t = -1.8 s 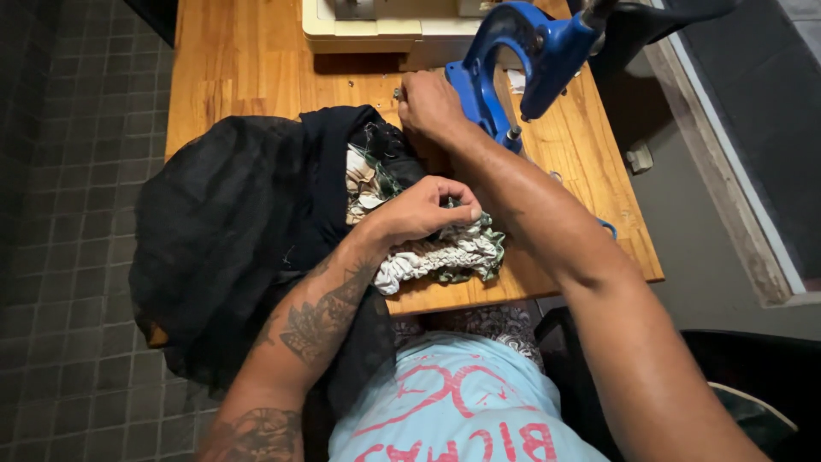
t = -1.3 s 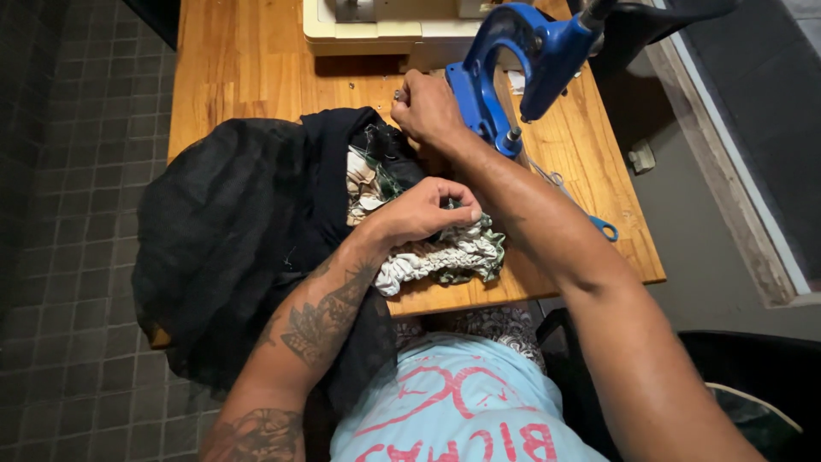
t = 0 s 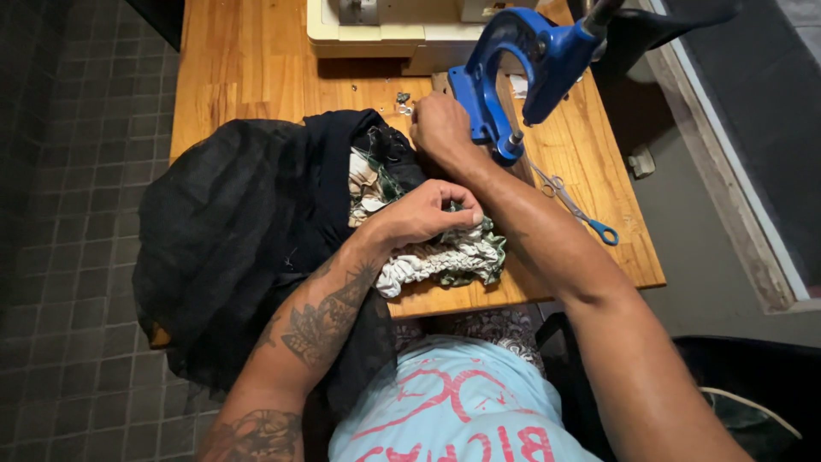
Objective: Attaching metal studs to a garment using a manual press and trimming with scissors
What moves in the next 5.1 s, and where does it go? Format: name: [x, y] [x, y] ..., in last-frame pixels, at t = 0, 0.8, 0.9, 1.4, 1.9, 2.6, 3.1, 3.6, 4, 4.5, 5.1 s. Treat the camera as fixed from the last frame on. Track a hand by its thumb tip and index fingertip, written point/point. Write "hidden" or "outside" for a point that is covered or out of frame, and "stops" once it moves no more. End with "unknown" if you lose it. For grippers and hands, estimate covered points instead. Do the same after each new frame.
green and white patterned garment: [443, 257] [447, 254] [447, 256] [456, 254] [461, 252] stops
small metal stud: hidden [464, 174] [486, 185] [507, 206] [495, 206] [495, 202] [494, 199] [495, 201] [496, 202] [496, 204] hidden
left hand: [483, 219]/[478, 220] [481, 220]/[479, 216] [480, 214]/[478, 212] [482, 213]/[478, 211] [480, 212]/[479, 211] [493, 207]/[493, 203] [491, 203]/[488, 199] [492, 203]/[489, 199] [491, 203]/[493, 198] [492, 205]/[490, 200] [486, 217]/[483, 215]
right hand: [414, 127]/[418, 125] [468, 169]/[466, 161] [491, 184]/[490, 178] [511, 206]/[513, 204] [495, 206]/[497, 200] [496, 202]/[499, 197] [493, 205]/[497, 200] [494, 204]/[497, 201] [495, 206]/[496, 202] [493, 212]/[496, 202] [491, 217]/[492, 210]

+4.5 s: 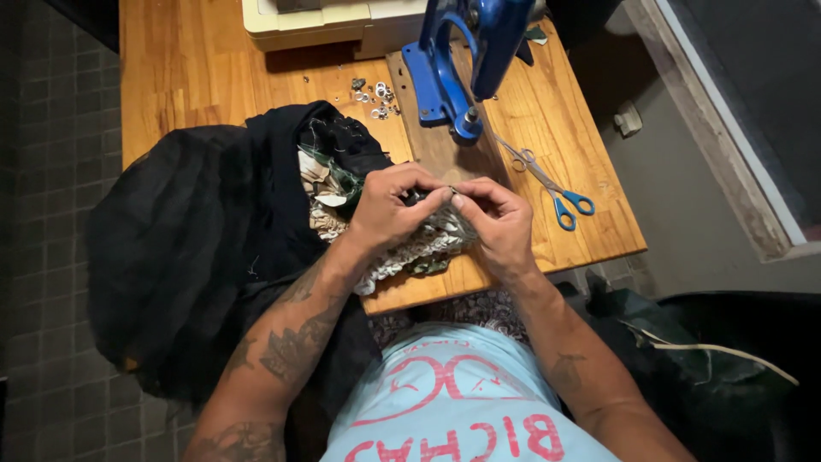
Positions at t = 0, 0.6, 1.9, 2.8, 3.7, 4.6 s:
left hand: [448, 192]/[446, 187] [444, 205]/[443, 203] [440, 197]/[439, 197] [445, 211]/[444, 202] stops
right hand: [452, 198]/[454, 188] [448, 205]/[451, 197] [457, 220]/[455, 212] [450, 212]/[454, 204] [448, 205]/[452, 196] [453, 211]/[456, 203]

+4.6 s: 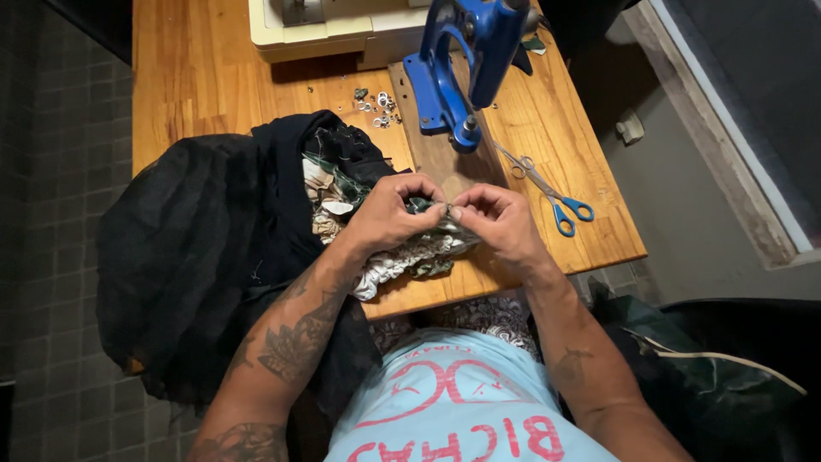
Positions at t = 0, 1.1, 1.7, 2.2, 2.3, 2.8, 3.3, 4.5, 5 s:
green and white patterned garment: [421, 250] [422, 246] [422, 244] [428, 241] [429, 240] [445, 207] [448, 176] stops
left hand: [445, 213]/[444, 207] [448, 204]/[446, 201] [454, 209]/[453, 200] [457, 209]/[454, 199] [457, 208]/[453, 195] [483, 155]/[477, 148] [477, 121]/[472, 122] [467, 122]/[457, 125] [466, 123]/[470, 96]
right hand: [453, 215]/[456, 207] [452, 207]/[452, 202] [455, 200]/[452, 199] [461, 198]/[457, 197] [462, 196]/[459, 197] [479, 147]/[479, 147] [481, 113]/[503, 122] [480, 121]/[489, 119] [485, 121]/[491, 123]

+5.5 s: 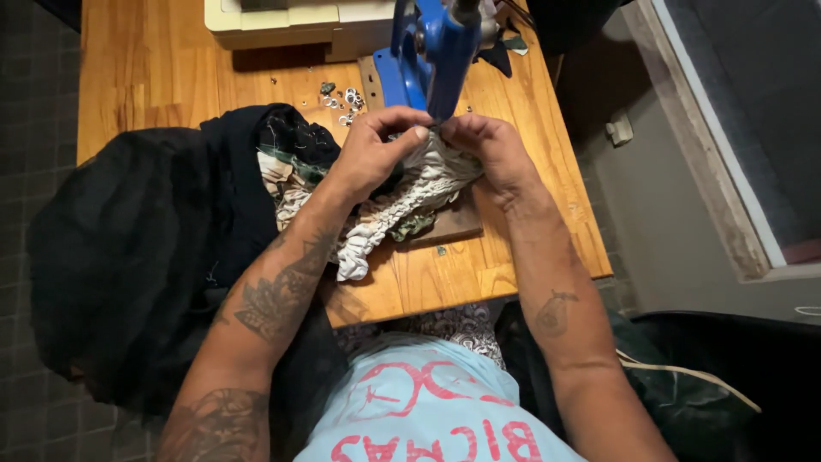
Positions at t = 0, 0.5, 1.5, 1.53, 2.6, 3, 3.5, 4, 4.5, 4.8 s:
green and white patterned garment: [408, 193] [410, 194] [412, 198] [412, 198] [408, 200] [401, 203] stops
small silver scissors: [483, 170] [483, 170] [483, 170] [483, 170] [483, 170] [481, 161] [471, 163] [478, 156] [455, 184] [467, 183]
blue-handled scissors: hidden hidden hidden hidden [526, 205] [515, 212] [501, 221] stops
right hand: [448, 132]/[446, 128] [447, 132]/[444, 129] [445, 172]/[451, 151] [445, 171]/[451, 150] [530, 213]/[533, 199] [490, 176]/[490, 158] [471, 180]/[456, 158] [479, 164]/[481, 160] [473, 193]/[457, 181] [467, 208]/[457, 180]

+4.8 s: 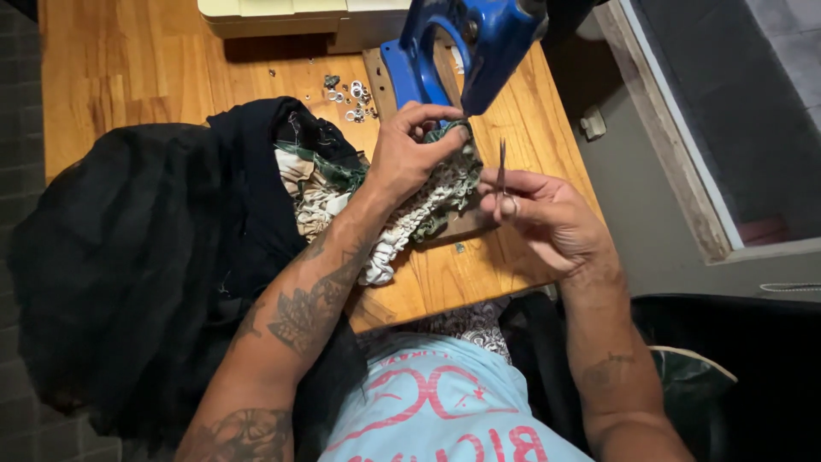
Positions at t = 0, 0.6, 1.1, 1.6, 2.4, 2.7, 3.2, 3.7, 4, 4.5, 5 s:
small silver scissors: [502, 181] [486, 144] [482, 142] [481, 137] [480, 126] [482, 127] hidden hidden hidden hidden hidden
right hand: [504, 206]/[488, 178] [503, 147]/[487, 161] [494, 151]/[491, 161] [496, 147]/[501, 161] [483, 120]/[492, 139] [491, 132]/[491, 148] [494, 157]/[487, 122] [470, 132]/[475, 134] [471, 130]/[474, 139] stops

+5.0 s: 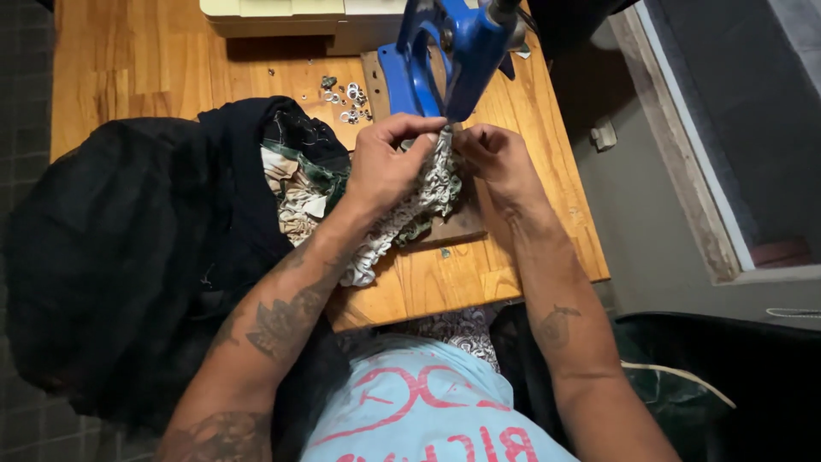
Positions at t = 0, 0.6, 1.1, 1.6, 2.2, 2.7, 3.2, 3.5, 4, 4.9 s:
right hand: [452, 135]/[456, 149] [444, 138]/[450, 148] [441, 136]/[449, 139] [481, 155]/[469, 141] [492, 163]/[477, 157] [490, 138]/[476, 139] [486, 134]/[476, 137] [485, 123]/[477, 129] [478, 110]/[473, 124] [496, 110]/[516, 126]

